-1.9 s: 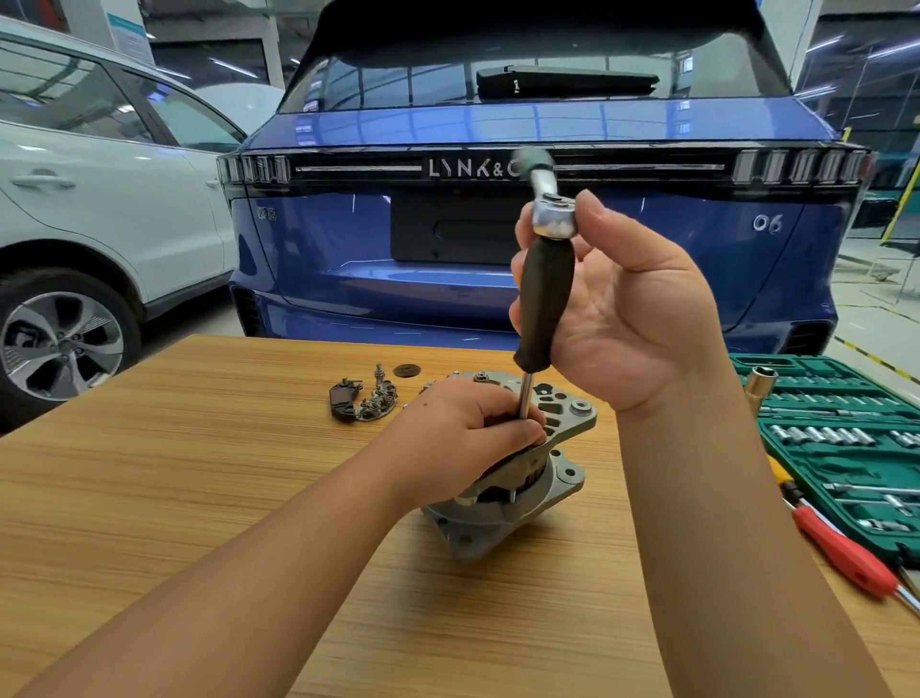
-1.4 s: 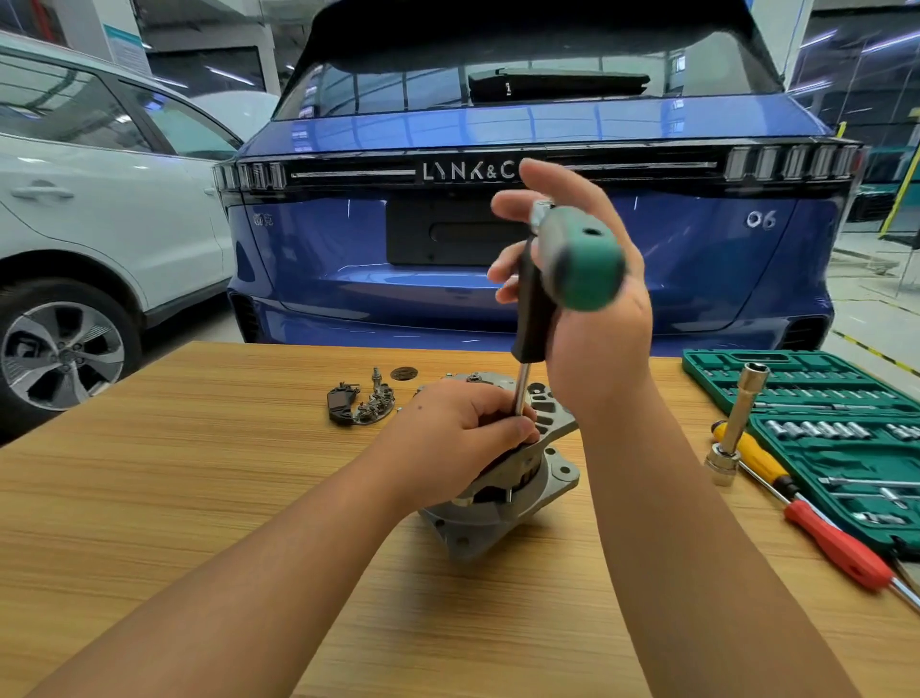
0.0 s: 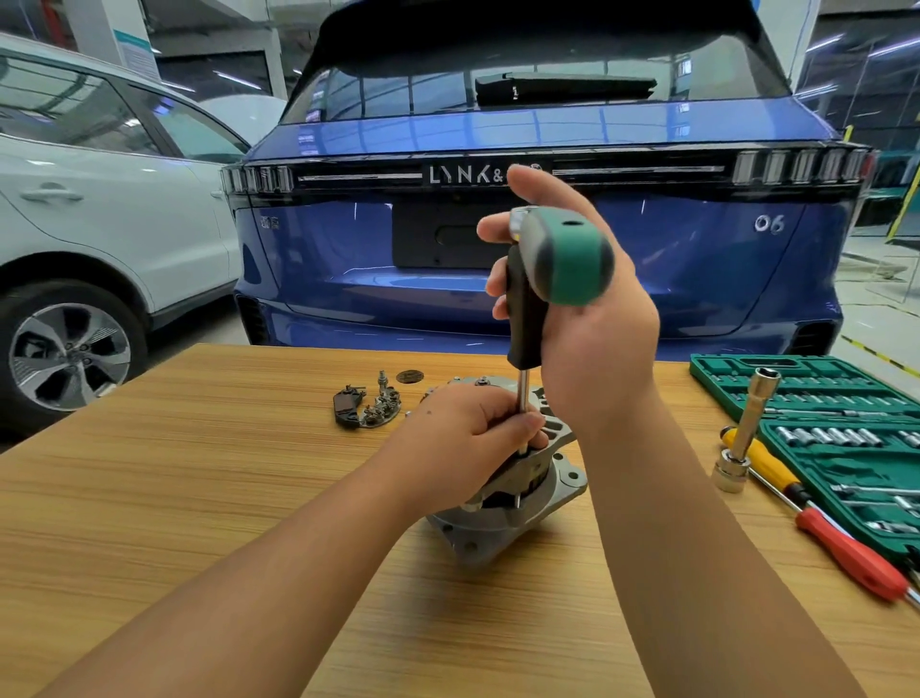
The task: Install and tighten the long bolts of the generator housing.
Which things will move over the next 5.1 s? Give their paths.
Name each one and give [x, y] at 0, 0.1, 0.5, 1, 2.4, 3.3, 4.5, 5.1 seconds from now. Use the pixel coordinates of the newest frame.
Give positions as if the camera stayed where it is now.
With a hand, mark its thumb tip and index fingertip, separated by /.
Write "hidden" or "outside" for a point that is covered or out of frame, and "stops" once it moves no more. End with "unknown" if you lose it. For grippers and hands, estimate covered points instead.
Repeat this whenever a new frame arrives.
left hand: [535, 408]/[547, 436] [536, 410]/[548, 435] [539, 416]/[549, 437] [539, 423]/[553, 435] stops
right hand: [550, 243]/[505, 185] [559, 223]/[507, 185] [519, 216]/[541, 188] [508, 239]/[531, 210] [511, 241]/[521, 201] [509, 230]/[510, 233] [545, 220]/[520, 199] [527, 230]/[542, 216]

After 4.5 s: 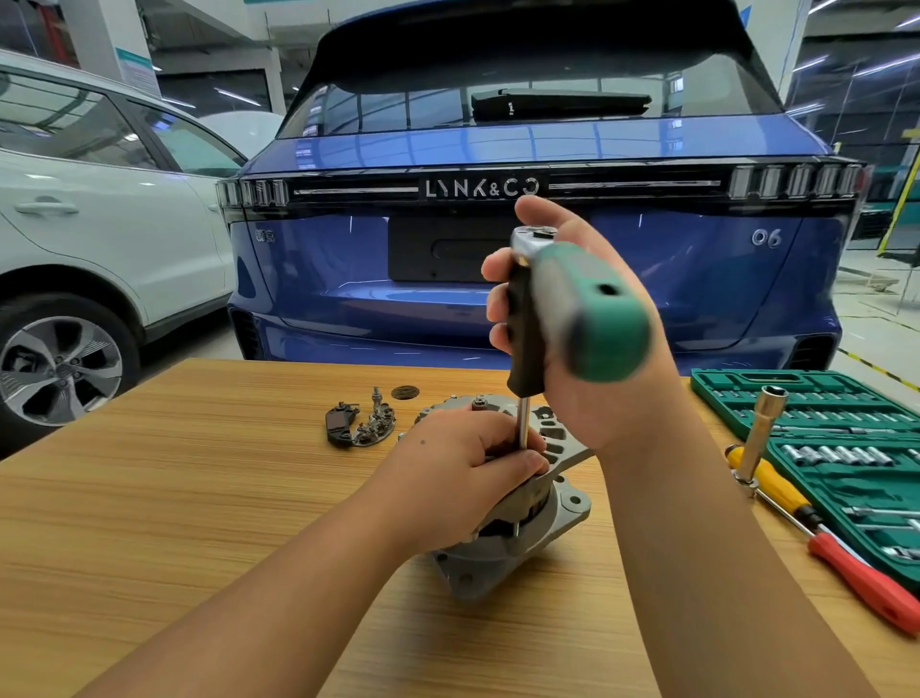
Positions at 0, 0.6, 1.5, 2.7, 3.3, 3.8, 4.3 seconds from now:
green-handled ratchet with black extension driver: [533, 252] [521, 255] [537, 250] [522, 267] [557, 254] [587, 254] [555, 249]
left hand: [538, 454]/[554, 454] [537, 449]/[552, 456] [539, 445]/[552, 464] [539, 448]/[557, 462] [544, 453]/[562, 450] [555, 452]/[568, 460] [551, 436]/[563, 462]
right hand: [545, 234]/[518, 212] [526, 245]/[542, 229] [509, 243]/[558, 217] [508, 276]/[497, 237] [509, 226]/[557, 218] [604, 216]/[547, 227] [540, 249]/[546, 228]

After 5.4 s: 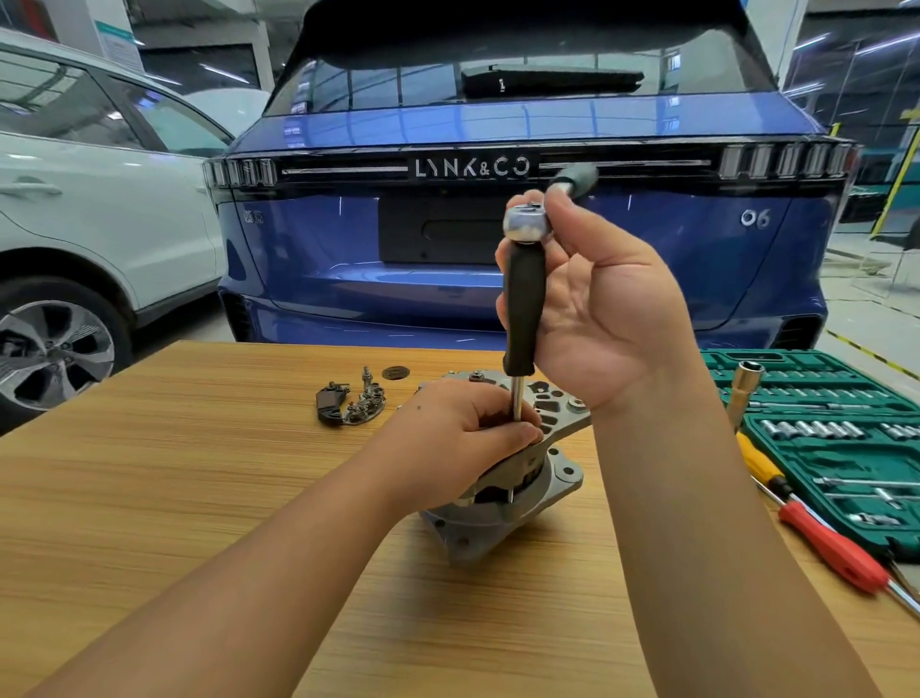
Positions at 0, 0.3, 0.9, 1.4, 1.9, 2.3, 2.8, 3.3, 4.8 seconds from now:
green-handled ratchet with black extension driver: [526, 232] [530, 229] [541, 231] [547, 228] [553, 229] [548, 232] [541, 233] [531, 235] [517, 231]
right hand: [546, 209]/[524, 211] [501, 241]/[502, 210] [481, 211]/[538, 193] [495, 214]/[530, 199] [568, 195]/[497, 217] [556, 203]/[504, 217] [557, 207]/[513, 205] [546, 212]/[515, 205] [527, 213]/[536, 207]

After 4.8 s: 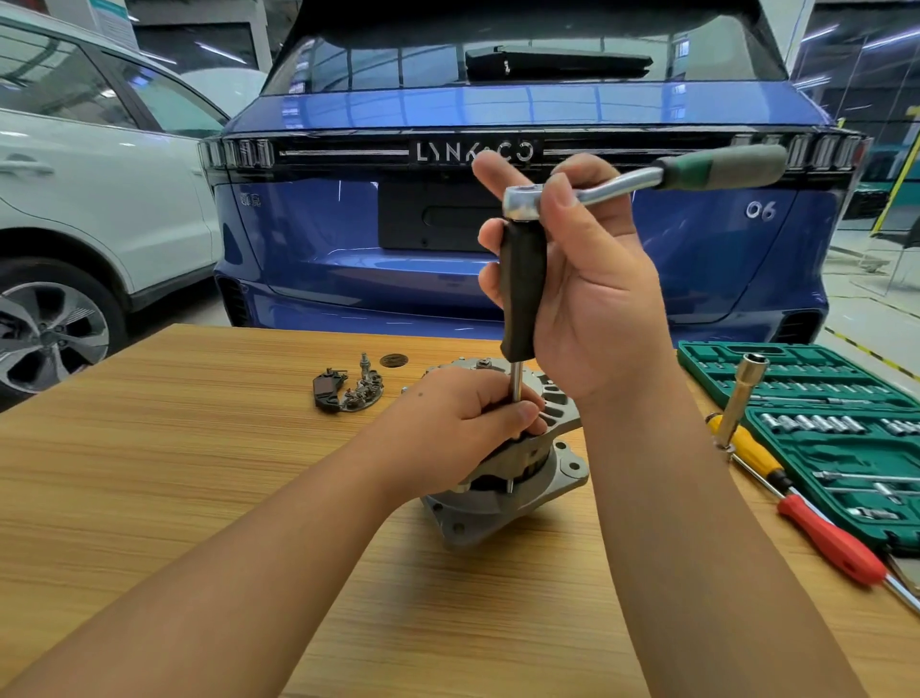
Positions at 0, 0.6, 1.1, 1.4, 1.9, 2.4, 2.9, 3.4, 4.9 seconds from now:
green-handled ratchet with black extension driver: [526, 210] [557, 209] [536, 208] [533, 208] [540, 209] [540, 211] [538, 211] [533, 210] [540, 217]
left hand: [530, 401]/[551, 417] [539, 397]/[555, 413] [530, 401]/[543, 425] [524, 402]/[538, 428] [525, 400]/[541, 415] [533, 420]/[535, 400] [535, 416]/[537, 424] [535, 414]/[536, 410] [551, 393]/[538, 402]
right hand: [537, 192]/[547, 184] [599, 171]/[537, 182] [554, 184]/[553, 185] [547, 189]/[559, 185] [585, 171]/[513, 190] [566, 169]/[495, 196] [552, 186]/[535, 184] [535, 187]/[539, 183] [514, 176]/[512, 207]

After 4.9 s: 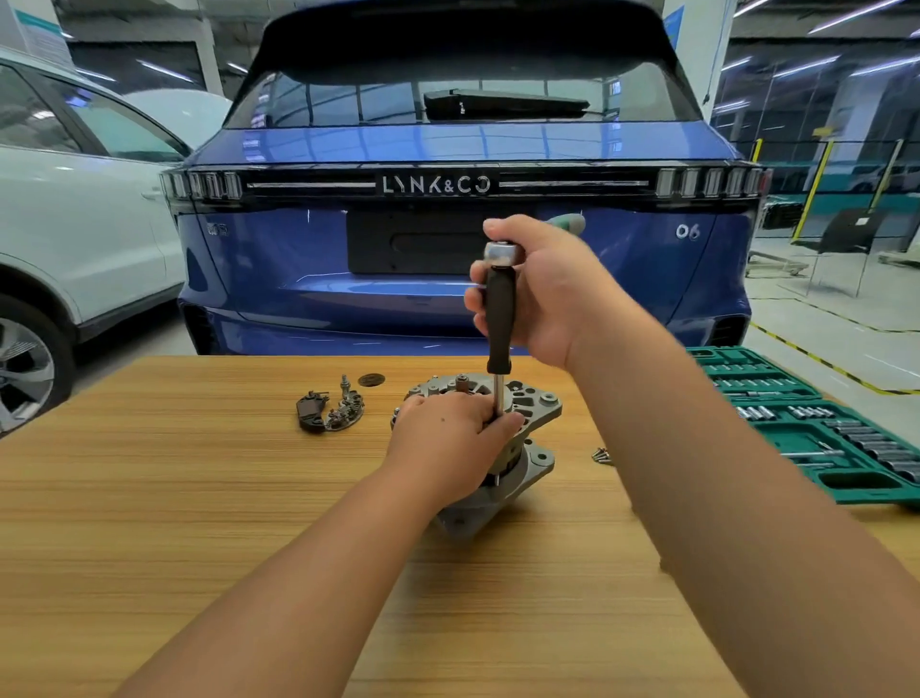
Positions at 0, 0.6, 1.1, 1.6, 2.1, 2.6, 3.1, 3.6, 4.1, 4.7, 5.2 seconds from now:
green-handled ratchet with black extension driver: [502, 262] [509, 263] [494, 263] [492, 254] [483, 263] [492, 267] [502, 261] [491, 269] [511, 260] [499, 264] [497, 265]
left hand: [518, 402]/[508, 410] [519, 399]/[508, 426] [514, 410]/[505, 414] [507, 415]/[506, 435] [497, 421]/[504, 427] [496, 422]/[500, 417] [507, 416]/[509, 434] [507, 414]/[510, 430] [512, 415]/[508, 445] [514, 414]/[513, 438] [517, 411]/[517, 418]
right hand: [479, 231]/[479, 254] [505, 241]/[484, 238] [500, 231]/[474, 236] [454, 261]/[458, 259] [494, 271]/[467, 228] [549, 245]/[461, 240] [472, 284]/[460, 269] [513, 269]/[478, 225] [464, 268]/[468, 273] [480, 280]/[487, 232] [505, 249]/[494, 230]

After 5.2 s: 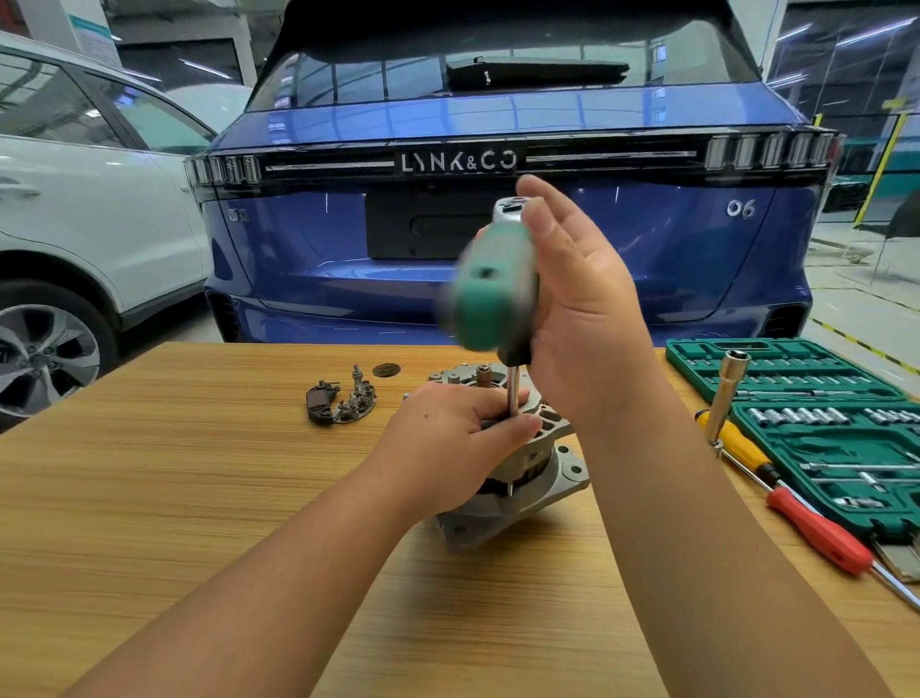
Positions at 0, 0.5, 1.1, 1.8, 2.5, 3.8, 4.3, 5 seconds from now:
green-handled ratchet with black extension driver: [510, 230] [542, 221] [525, 229] [453, 220] [440, 229] [452, 229] [473, 223] [461, 227]
silver generator housing: [500, 456] [503, 456] [498, 458] [430, 461] [435, 460] [443, 460] stops
left hand: [536, 410]/[537, 417] [540, 411]/[540, 423] [533, 412]/[529, 407] [466, 407]/[459, 444] [472, 404]/[471, 436] [479, 401]/[479, 435] [484, 405]/[477, 444] [484, 399]/[481, 432]
right hand: [519, 206]/[508, 188] [504, 244]/[527, 192] [597, 184]/[483, 193] [388, 226]/[401, 265] [482, 170]/[408, 176] [456, 191]/[420, 178] [417, 230]/[422, 235] [509, 199]/[427, 192]

